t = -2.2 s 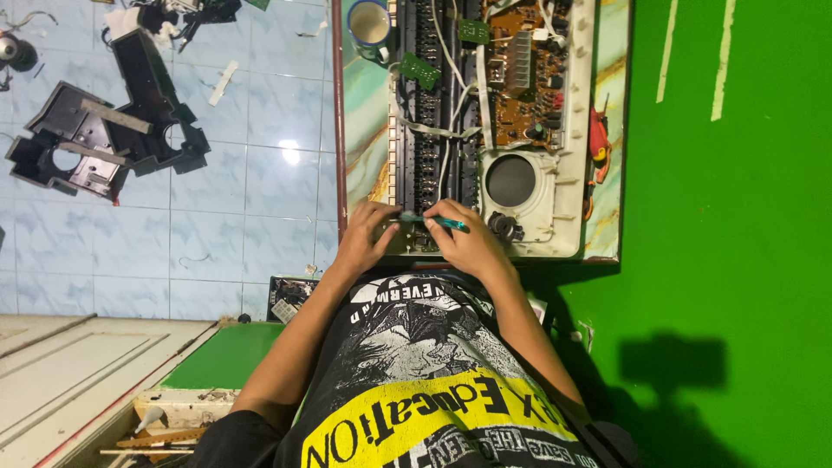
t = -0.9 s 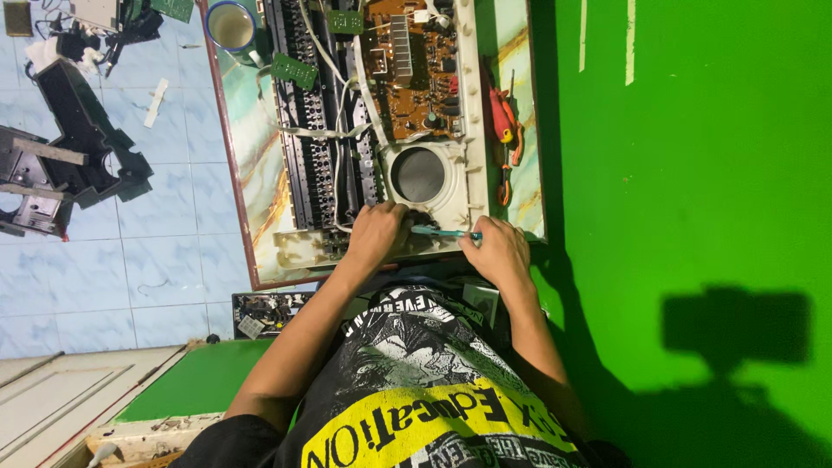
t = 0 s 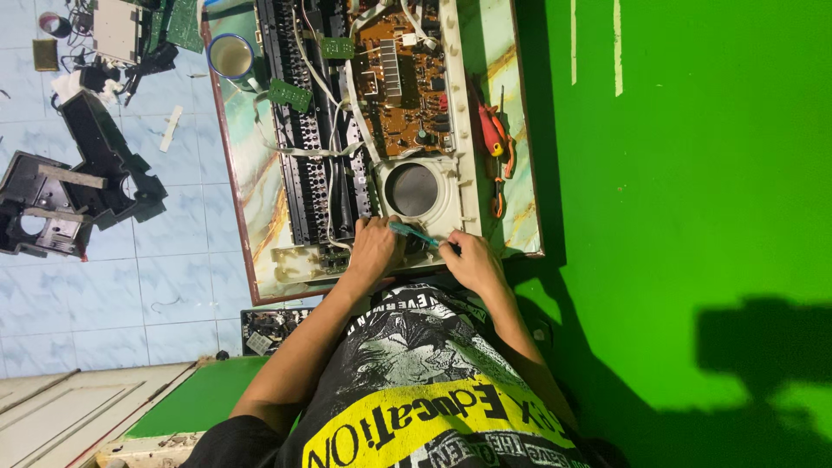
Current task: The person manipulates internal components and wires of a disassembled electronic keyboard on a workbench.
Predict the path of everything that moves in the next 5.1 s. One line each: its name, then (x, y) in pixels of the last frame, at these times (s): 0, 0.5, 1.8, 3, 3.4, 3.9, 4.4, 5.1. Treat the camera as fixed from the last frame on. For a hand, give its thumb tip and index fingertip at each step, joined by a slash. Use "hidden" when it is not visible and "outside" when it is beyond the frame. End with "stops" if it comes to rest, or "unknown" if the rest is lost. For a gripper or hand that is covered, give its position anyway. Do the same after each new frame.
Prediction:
teal toothbrush: (420, 235) (410, 212) (419, 209) (300, 217) (267, 219) (272, 218) (275, 221) (274, 227)
black plastic ring bracket: (409, 234) (410, 236) (392, 242) (25, 312) outside outside outside outside
left hand: (395, 234)/(394, 223) (402, 236)/(396, 231) (408, 255)/(405, 241) (301, 266)/(307, 258) (245, 246)/(254, 245) (229, 245)/(232, 241) stops
right hand: (441, 244)/(448, 244) (421, 240)/(432, 225) (421, 244)/(421, 238) (321, 247)/(324, 240) (292, 219)/(292, 213) (285, 207)/(292, 204) stops

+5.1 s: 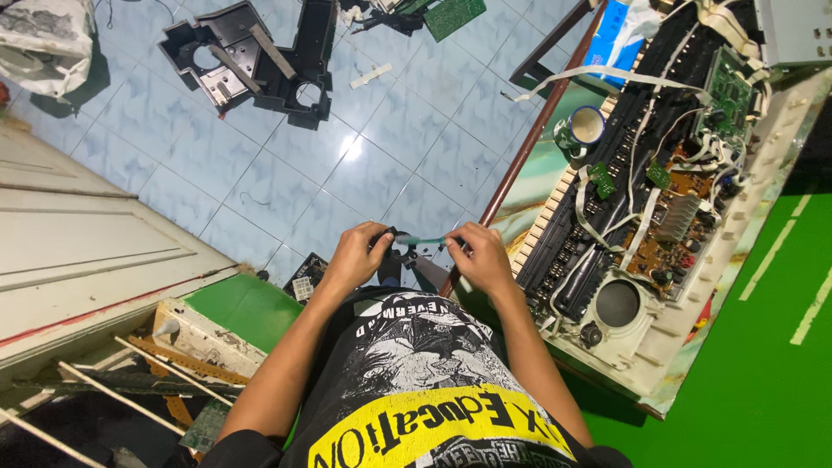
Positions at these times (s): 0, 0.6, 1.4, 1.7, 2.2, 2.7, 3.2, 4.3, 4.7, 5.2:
teal toothbrush: (426, 241) (410, 243) (404, 260) (403, 254) (407, 242) (409, 245) (416, 234) (434, 229) (418, 236) (427, 232)
black plastic ring bracket: (398, 243) (400, 229) (389, 223) (388, 222) (389, 225) (387, 226) (393, 228) (395, 235) (399, 234) (407, 250)
left hand: (390, 235)/(389, 231) (385, 227)/(380, 229) (375, 230)/(371, 233) (375, 228)/(371, 232) (377, 233)/(373, 238) (374, 232)/(370, 235) (382, 234)/(377, 240) (383, 238)/(376, 243) (388, 234)/(380, 238) (396, 243)/(392, 239)
right hand: (453, 238)/(454, 238) (432, 246)/(432, 243) (421, 267)/(418, 263) (419, 263)/(419, 261) (423, 258)/(424, 258) (421, 262)/(419, 263) (427, 245)/(429, 242) (448, 245)/(447, 242) (435, 247)/(436, 243) (421, 247)/(425, 247)

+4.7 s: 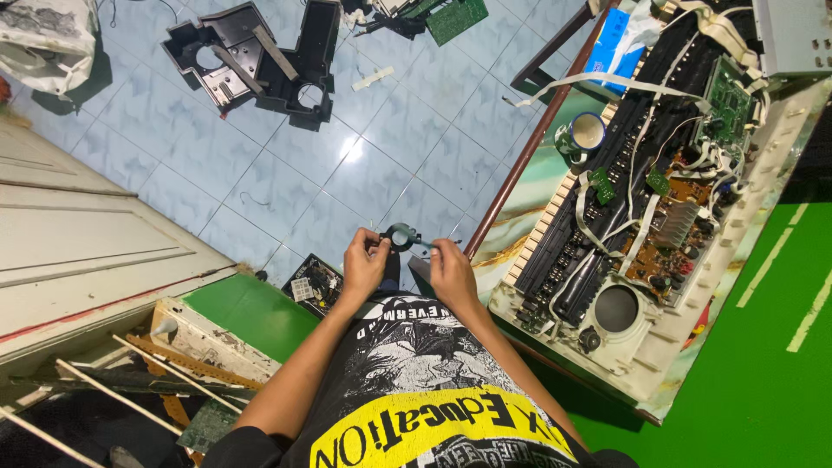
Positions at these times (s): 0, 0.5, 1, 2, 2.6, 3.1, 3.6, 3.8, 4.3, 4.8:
teal toothbrush: (419, 239) (427, 235) (432, 234) (415, 242) (411, 244) (442, 235) (421, 244) (432, 240) (430, 231) (430, 228)
black plastic ring bracket: (399, 238) (407, 253) (408, 247) (393, 244) (395, 245) (387, 239) (392, 237) (392, 238) (407, 244) (399, 240)
left hand: (388, 238)/(380, 241) (396, 247)/(392, 243) (401, 251)/(403, 254) (384, 245)/(389, 251) (385, 245)/(390, 249) (377, 241)/(383, 244) (385, 243)/(390, 244) (385, 244)/(391, 245) (404, 254)/(402, 253) (386, 238)/(386, 238)
right hand: (435, 250)/(436, 246) (421, 251)/(425, 250) (419, 244)/(421, 241) (426, 248)/(429, 247) (423, 249)/(425, 247) (447, 242)/(448, 243) (429, 248)/(429, 245) (438, 246)/(438, 250) (419, 244)/(420, 246) (437, 239)/(427, 241)

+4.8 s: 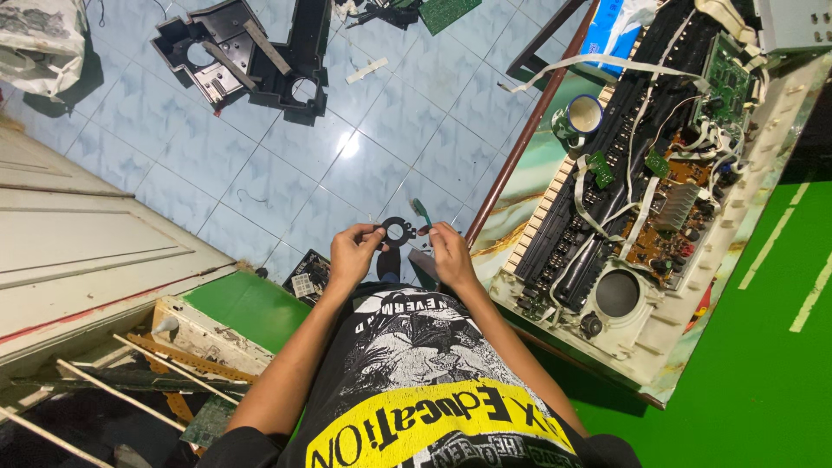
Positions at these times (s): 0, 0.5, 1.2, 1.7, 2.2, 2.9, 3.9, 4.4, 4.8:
teal toothbrush: (426, 220) (401, 233) (396, 230) (395, 229) (395, 233) (387, 236) (424, 232) (405, 252) (398, 246)
black plastic ring bracket: (395, 231) (383, 223) (378, 222) (380, 223) (375, 220) (382, 220) (390, 231) (395, 246) (404, 239)
left hand: (381, 230)/(381, 230) (371, 226)/(366, 232) (369, 229)/(362, 238) (371, 231)/(364, 241) (365, 229)/(360, 238) (371, 229)/(365, 236) (377, 232)/(375, 231) (384, 238)/(392, 230) (387, 248)/(393, 244)
right hand: (433, 231)/(423, 233) (414, 243)/(411, 243) (406, 243)/(401, 241) (404, 240)/(401, 238) (405, 243)/(400, 237) (401, 251)/(393, 246) (410, 240)/(405, 232) (396, 264)/(391, 249) (398, 257)/(402, 245)

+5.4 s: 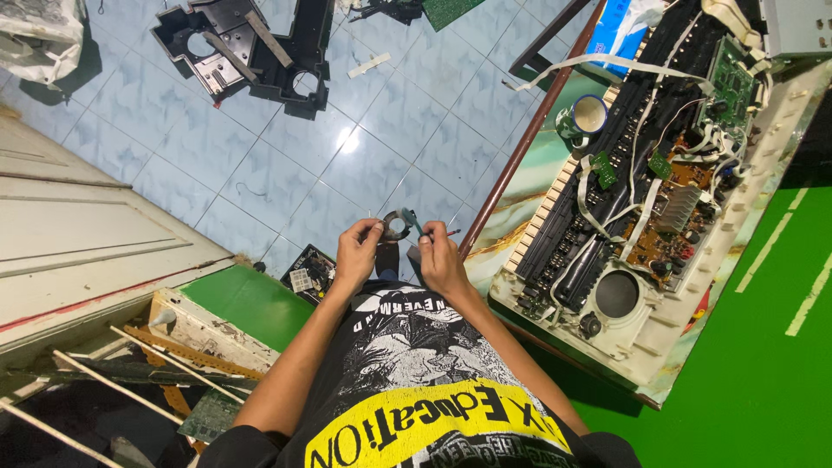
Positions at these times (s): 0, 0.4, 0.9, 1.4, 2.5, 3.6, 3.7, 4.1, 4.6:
teal toothbrush: (419, 227) (425, 216) (395, 232) (420, 219) (396, 238) (414, 230) (414, 226) (445, 213) (406, 228)
right hand: (423, 236)/(424, 228) (431, 227)/(435, 222) (408, 245)/(412, 241) (424, 229)/(428, 228) (408, 247)/(413, 243) (425, 237)/(428, 234) (426, 233)/(431, 231) (447, 223)/(452, 223) (416, 241)/(421, 239)

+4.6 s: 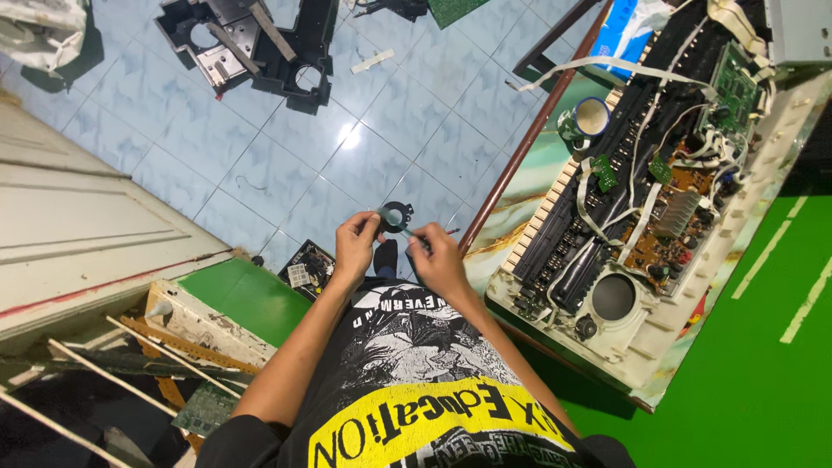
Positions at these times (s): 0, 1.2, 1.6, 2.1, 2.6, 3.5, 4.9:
teal toothbrush: (404, 229) (411, 245) (407, 256) (405, 242) (428, 228) (407, 250) (400, 236)
black plastic ring bracket: (393, 217) (394, 220) (391, 230) (395, 234) (382, 235) (374, 229) (373, 226)
left hand: (378, 217)/(385, 217) (376, 220)/(381, 217) (375, 224)/(379, 222) (377, 228)/(382, 227) (365, 228)/(371, 228) (355, 225)/(361, 225) (353, 223)/(359, 222)
right hand: (414, 241)/(419, 239) (423, 251)/(427, 250) (420, 260)/(427, 257) (416, 249)/(424, 247) (436, 235)/(440, 236) (419, 256)/(423, 252) (406, 249)/(412, 245)

